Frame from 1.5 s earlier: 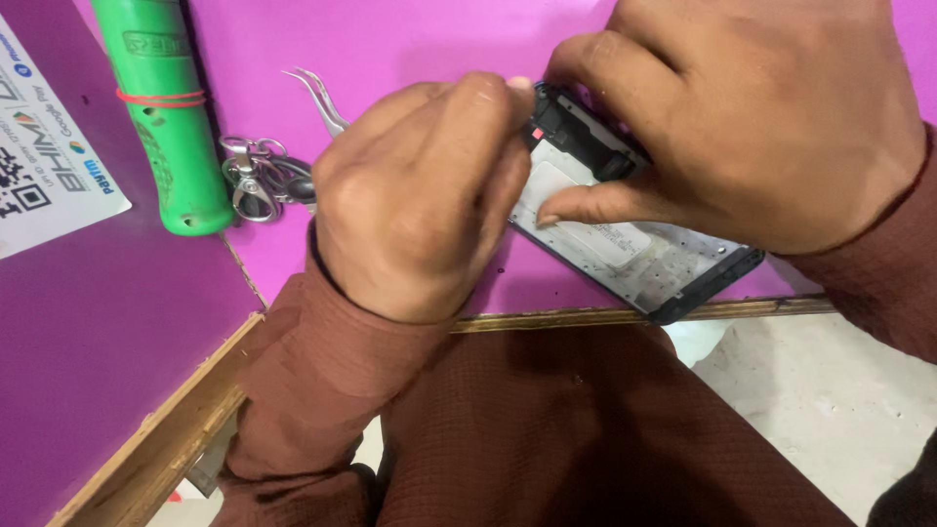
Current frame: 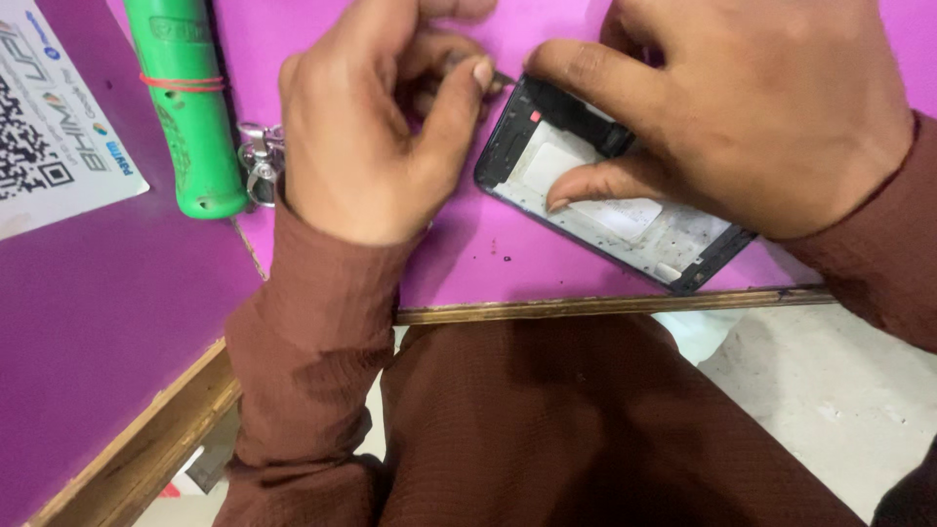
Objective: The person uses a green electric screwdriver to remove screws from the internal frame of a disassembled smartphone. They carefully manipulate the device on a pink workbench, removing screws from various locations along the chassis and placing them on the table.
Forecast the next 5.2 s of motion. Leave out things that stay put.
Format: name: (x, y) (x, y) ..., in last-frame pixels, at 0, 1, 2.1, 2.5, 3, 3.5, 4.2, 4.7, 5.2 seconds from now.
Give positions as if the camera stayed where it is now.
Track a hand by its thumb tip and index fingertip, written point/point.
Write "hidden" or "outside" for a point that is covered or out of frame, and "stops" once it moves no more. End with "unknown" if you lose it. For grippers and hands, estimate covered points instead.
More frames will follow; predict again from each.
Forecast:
disassembled smartphone frame: (615, 187) (612, 181) (612, 181) (624, 176) (626, 175) (633, 182) (630, 182) (634, 189) (622, 133)
small metal scalpel blade: (498, 78) (530, 101) hidden hidden hidden hidden hidden (520, 97) (513, 65)
left hand: (467, 55)/(463, 8) (504, 133)/(490, 104) (477, 99)/(456, 65) (496, 94)/(472, 79) (498, 96)/(480, 85) (521, 105)/(512, 101) (493, 116)/(481, 114) (507, 82)/(485, 68) (476, 47)/(451, 65)
right hand: (563, 198)/(563, 63) (543, 127)/(562, 88) (580, 118)/(579, 61) (562, 183)/(583, 61) (568, 179)/(590, 59) (562, 185)/(592, 63) (573, 183)/(586, 68) (569, 194)/(598, 65) (567, 230)/(661, 57)

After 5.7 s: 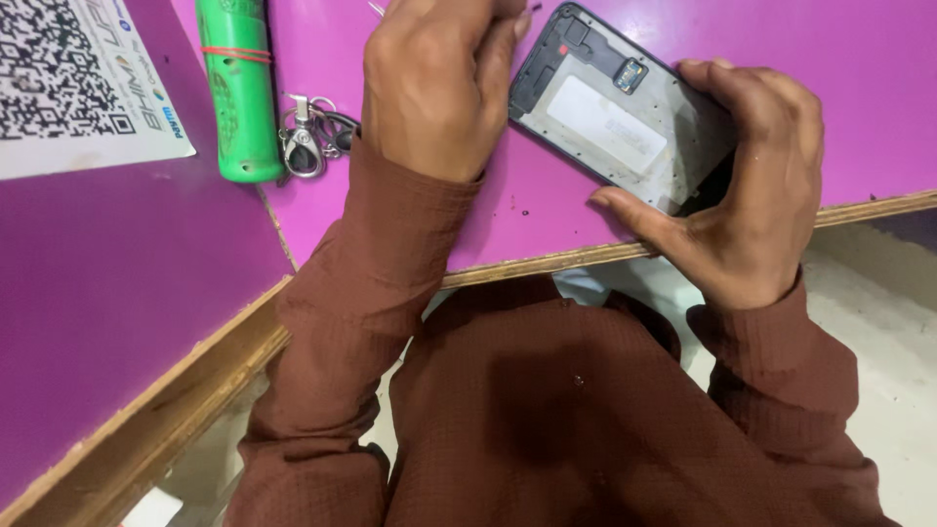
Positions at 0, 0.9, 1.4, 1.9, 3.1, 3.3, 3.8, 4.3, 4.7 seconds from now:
disassembled smartphone frame: (627, 111) (645, 112) (634, 119) (636, 125) (618, 119) (625, 129) (608, 114) (605, 102) (605, 96)
small metal scalpel blade: (531, 9) hidden hidden hidden (513, 44) (506, 51) (488, 69) (482, 81) hidden
left hand: (513, 15)/(505, 11) (544, 39)/(551, 15) (520, 52)/(535, 30) (508, 62)/(528, 44) (500, 54)/(502, 48) (513, 84)/(516, 73) (480, 81)/(475, 34) (441, 111)/(474, 38) (436, 85)/(435, 65)
right hand: (601, 201)/(714, 86) (608, 190)/(735, 143) (598, 191)/(728, 144) (601, 195)/(729, 150) (590, 203)/(713, 84) (568, 214)/(670, 62) (535, 178)/(627, 35) (554, 170)/(626, 19) (557, 173)/(631, 26)

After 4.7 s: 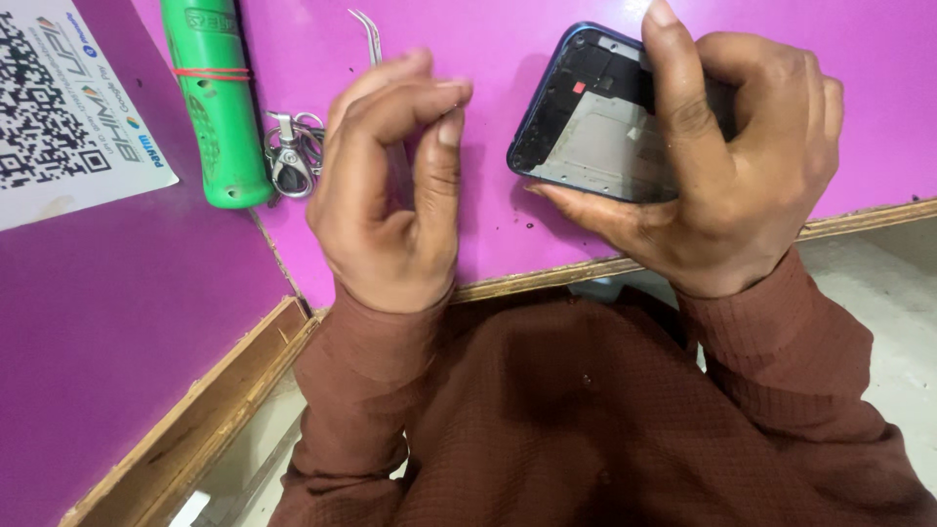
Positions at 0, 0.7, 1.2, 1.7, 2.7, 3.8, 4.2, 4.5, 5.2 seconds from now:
disassembled smartphone frame: (641, 120) (678, 115) (683, 120) (670, 112) (671, 115) (661, 115) stops
small metal scalpel blade: hidden hidden hidden (524, 42) (528, 40) (520, 38) (505, 66) (525, 72) (523, 93)
curved metal tweezers: (376, 62) (376, 62) (376, 62) hidden hidden hidden (438, 33) (429, 40) (421, 63)
left hand: (455, 119)/(453, 101) (553, 68)/(519, 74) (572, 78)/(545, 93) (519, 49)/(487, 71) (507, 42)/(477, 55) (504, 28)/(500, 39) (507, 75)/(477, 90) (515, 84)/(481, 101) (510, 97)/(483, 125)
right hand: (584, 197)/(675, 46) (594, 179)/(680, 46) (590, 178)/(677, 48) (593, 171)/(677, 47) (585, 178)/(680, 50) stops

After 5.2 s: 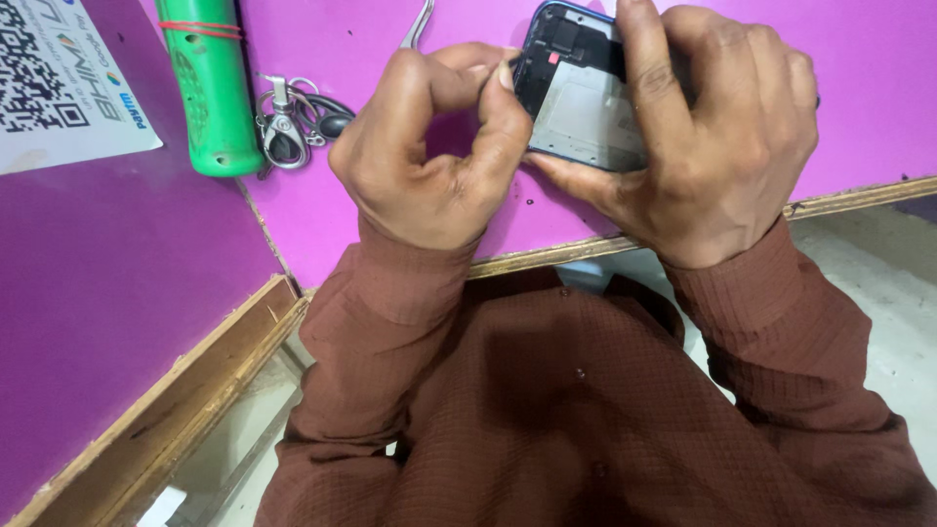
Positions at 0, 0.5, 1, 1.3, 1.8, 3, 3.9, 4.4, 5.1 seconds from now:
disassembled smartphone frame: (641, 94) (644, 96) (635, 95) (631, 91) (631, 85) (670, 94) (596, 56) (585, 65) (575, 71)
small metal scalpel blade: (512, 66) (498, 118) (475, 118) (491, 122) (494, 123) (525, 68) hidden hidden hidden
curved metal tweezers: (413, 35) (405, 67) stops
left hand: (500, 70)/(473, 97) (489, 121)/(465, 150) (469, 128)/(449, 149) (480, 123)/(454, 138) (492, 121)/(472, 144) (523, 91)/(509, 70) outside outside outside
right hand: (574, 166)/(646, 30) (575, 163)/(653, 34) (579, 165)/(653, 38) (576, 167)/(651, 36) (575, 163)/(651, 30) (668, 37)/outside (718, 19)/outside (699, 33)/outside (693, 41)/outside

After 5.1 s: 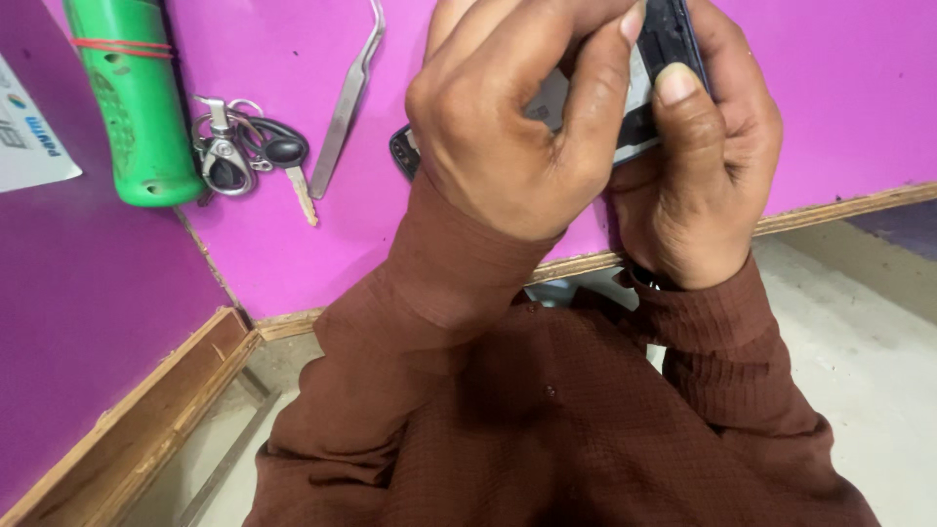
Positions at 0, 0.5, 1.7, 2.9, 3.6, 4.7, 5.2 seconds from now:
disassembled smartphone frame: (550, 100) (550, 101) (548, 111) (601, 130) (611, 141) (596, 131) (587, 144)
green electric screwdriver: (124, 53) (124, 53) (124, 53) hidden (526, 395) (486, 264) (482, 265)
left hand: (616, 20)/(621, 29) (619, 21)/(620, 30) (595, 45)/(597, 27) (202, 73)/(136, 23) (436, 328)/(589, 261) (503, 266)/(480, 198) (497, 262)/(478, 194)
right hand: (678, 78)/(656, 18) (684, 81)/(658, 12) (673, 96)/(644, 57) (766, 63)/(723, 69) (766, 85)/(721, 78) (751, 80)/(714, 87) (743, 84)/(708, 129)

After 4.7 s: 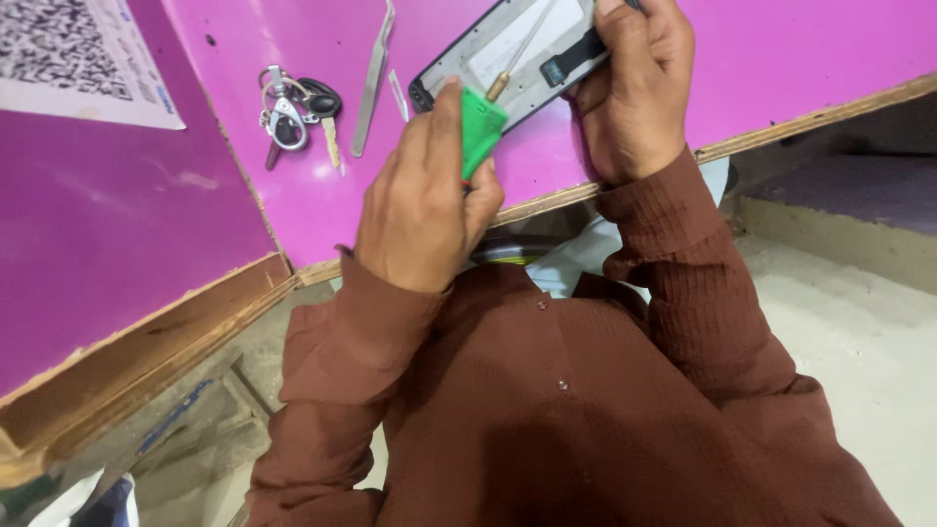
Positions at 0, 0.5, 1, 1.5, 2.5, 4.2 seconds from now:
disassembled smartphone frame: (527, 56) (523, 68) (523, 72) (519, 76) (518, 79) hidden
green electric screwdriver: (460, 149) (456, 148) (457, 144) (453, 142) (454, 145) (442, 167)
right hand: outside/(593, 6) (611, 1)/(600, 39) (612, 6)/(594, 60) (608, 12)/(597, 70) (605, 23)/(604, 82) unknown

